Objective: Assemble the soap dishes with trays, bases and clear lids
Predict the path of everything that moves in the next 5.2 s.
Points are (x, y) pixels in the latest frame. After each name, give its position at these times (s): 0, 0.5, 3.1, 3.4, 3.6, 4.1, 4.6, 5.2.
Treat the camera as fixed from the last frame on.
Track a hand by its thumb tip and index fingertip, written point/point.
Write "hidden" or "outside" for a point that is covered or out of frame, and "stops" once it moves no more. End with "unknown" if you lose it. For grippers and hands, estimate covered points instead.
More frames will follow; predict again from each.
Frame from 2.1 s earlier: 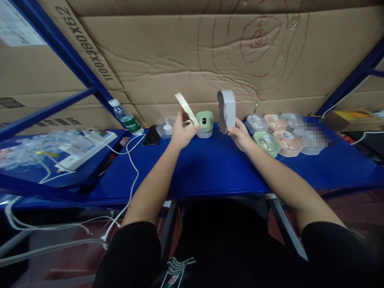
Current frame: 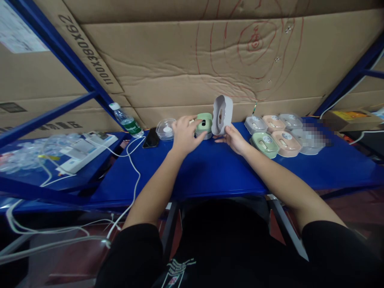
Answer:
gray soap dish base: (222, 115) (219, 116) (203, 120) stops
green soap dish base: (265, 146) (265, 146) (265, 146) (258, 147) (240, 143) (225, 146) stops
clear soap dish lid: (266, 141) (266, 141) (266, 141) (258, 141) (241, 139) (226, 140) (222, 142) (222, 131)
left hand: (205, 131)/(201, 122) (209, 134)/(213, 133) (201, 131)/(201, 125) (202, 133)/(201, 126) (203, 134)/(201, 126) (221, 153)/(220, 135) (221, 155)/(223, 139) (219, 147)/(220, 132)
right hand: (225, 126)/(217, 124) (223, 125)/(210, 124) (244, 131)/(252, 124) (250, 139)/(245, 129) (237, 145)/(225, 133) (231, 155)/(223, 133) (225, 157)/(217, 136) (223, 141)/(221, 127)

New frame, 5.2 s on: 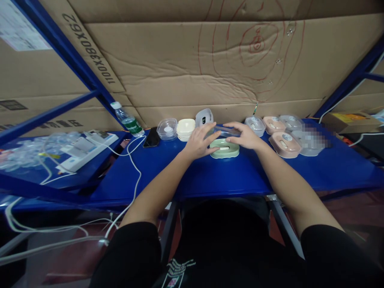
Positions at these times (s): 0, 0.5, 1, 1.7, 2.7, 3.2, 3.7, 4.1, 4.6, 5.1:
green soap dish base: (224, 149) (224, 149) (224, 149) (224, 149) (221, 145) (227, 132) (227, 129) (234, 130) (227, 124) (227, 124)
clear soap dish lid: (223, 131) (224, 132) (159, 114) (168, 125) stops
cream soap dish tray: hidden hidden hidden hidden hidden (227, 143) (225, 141) (214, 128) (181, 122) (185, 124)
left hand: (219, 147)/(220, 133) (216, 146)/(212, 140) (167, 123)/(167, 120) (174, 131)/(174, 129) (206, 138)/(201, 128) (218, 152)/(221, 136) (216, 149)/(216, 133) (208, 142)/(199, 120) (185, 125)/(171, 119) (190, 130)/(181, 127)
right hand: (224, 142)/(221, 128) (234, 116)/(229, 119) (228, 121)/(230, 121) (225, 129)/(225, 127) (223, 154)/(218, 139) (230, 131)/(222, 146) (228, 126)/(223, 139) (233, 119)/(223, 128) (236, 117)/(223, 126) (237, 115)/(223, 124)

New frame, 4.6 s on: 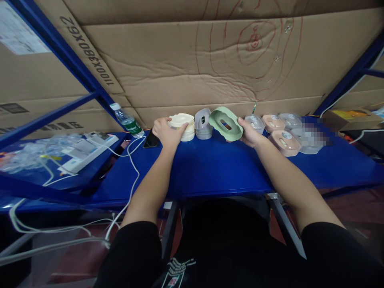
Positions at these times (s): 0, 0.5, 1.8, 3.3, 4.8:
green soap dish base: (226, 123) (225, 123) (221, 120) (203, 116) (203, 116)
gray soap dish base: (256, 125) (256, 125) (256, 125) (256, 125) (241, 127)
clear soap dish lid: (255, 121) (255, 121) (255, 121) (255, 121) (242, 123)
left hand: (184, 125)/(170, 120) (189, 130)/(180, 127) (219, 146)/(217, 138) (198, 127)/(200, 119) (200, 131)/(200, 122)
right hand: (235, 116)/(222, 126) (236, 114)/(222, 124) (227, 122)/(217, 120) (218, 130)/(214, 128) (235, 133)/(240, 125)

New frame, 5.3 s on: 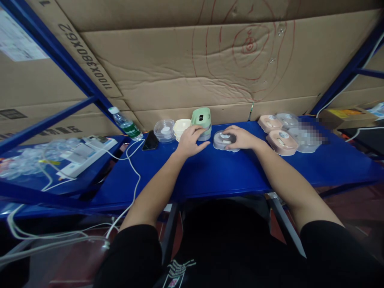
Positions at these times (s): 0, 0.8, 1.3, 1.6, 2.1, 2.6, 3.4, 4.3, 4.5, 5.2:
gray soap dish base: (225, 143) (222, 147) (222, 147) (222, 147) (222, 147) (222, 147) (221, 146) (234, 129) (229, 133) (226, 130)
clear soap dish lid: (226, 138) (222, 137) (172, 104) (153, 117) (163, 128) stops
left hand: (209, 143)/(206, 130) (213, 151)/(211, 140) (179, 122)/(174, 123) (161, 123)/(158, 125) (169, 128)/(163, 126) (168, 124)/(163, 126) (165, 122)/(156, 119) (215, 151)/(220, 136) (215, 153)/(220, 136) (213, 153)/(215, 136)
right hand: (225, 149)/(220, 135) (233, 132)/(216, 130) (243, 114)/(223, 117) (242, 113)/(222, 120) (241, 112)/(222, 121) (239, 113)/(221, 121) (222, 156)/(214, 141) (227, 126)/(217, 137) (225, 130)/(218, 140) (223, 128)/(220, 135)

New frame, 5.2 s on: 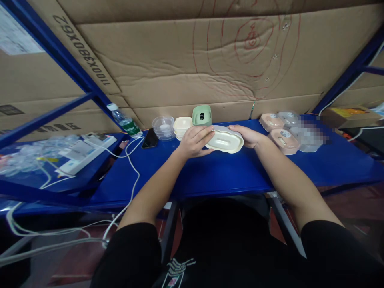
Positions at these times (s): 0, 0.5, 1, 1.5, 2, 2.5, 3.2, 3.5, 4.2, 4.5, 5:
gray soap dish base: (227, 129) (227, 129) (226, 129) (228, 128) (235, 137) (231, 135) (228, 129) (228, 128) (222, 134) (222, 133) (225, 127)
left hand: (213, 151)/(216, 134) (212, 152)/(215, 135) (214, 151)/(216, 133) (213, 150)/(211, 131) (212, 152)/(210, 129) (211, 148)/(205, 125) (212, 149)/(207, 122) (191, 124)/(177, 110) (185, 126)/(175, 122) (187, 126)/(177, 122) (184, 129)/(181, 124)
right hand: (223, 126)/(220, 134) (223, 127)/(221, 134) (223, 126)/(220, 134) (227, 124)/(216, 135) (232, 128)/(221, 136) (230, 130)/(218, 129) (219, 150)/(227, 106) (223, 147)/(234, 104) (219, 150)/(220, 113) (218, 149)/(220, 113) (218, 140)/(227, 107)

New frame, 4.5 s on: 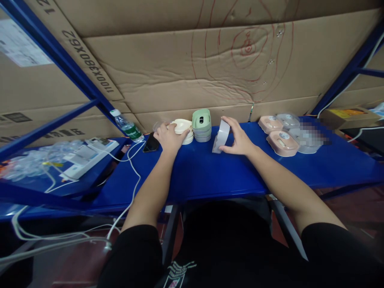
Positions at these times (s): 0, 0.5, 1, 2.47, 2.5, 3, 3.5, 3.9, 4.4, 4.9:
gray soap dish base: (221, 136) (224, 130) (231, 121) (199, 111) (199, 111) (200, 115) stops
pink soap dish base: (283, 145) (283, 145) (283, 145) (283, 145) (283, 145) (283, 145) (273, 143) (243, 141) (223, 148) (222, 154)
clear soap dish lid: (284, 138) (284, 138) (284, 138) (284, 138) (284, 138) (284, 138) (259, 137) (242, 136) (224, 142) (221, 143)
left hand: (188, 129)/(177, 126) (185, 133)/(182, 128) (186, 132)/(182, 127) (195, 126)/(198, 118) (196, 126)/(198, 118) (197, 129)/(197, 120) (201, 134)/(201, 126) (204, 138)/(206, 132) (217, 155)/(217, 140) (218, 154)/(216, 137)
right hand: (218, 152)/(219, 116) (218, 143)/(226, 111) (221, 134)/(238, 103) (216, 141)/(216, 118) (216, 141)/(216, 118) (219, 137)/(222, 113) (253, 127)/(264, 121) (232, 144)/(229, 126) (230, 156)/(223, 135) (223, 150)/(218, 134)

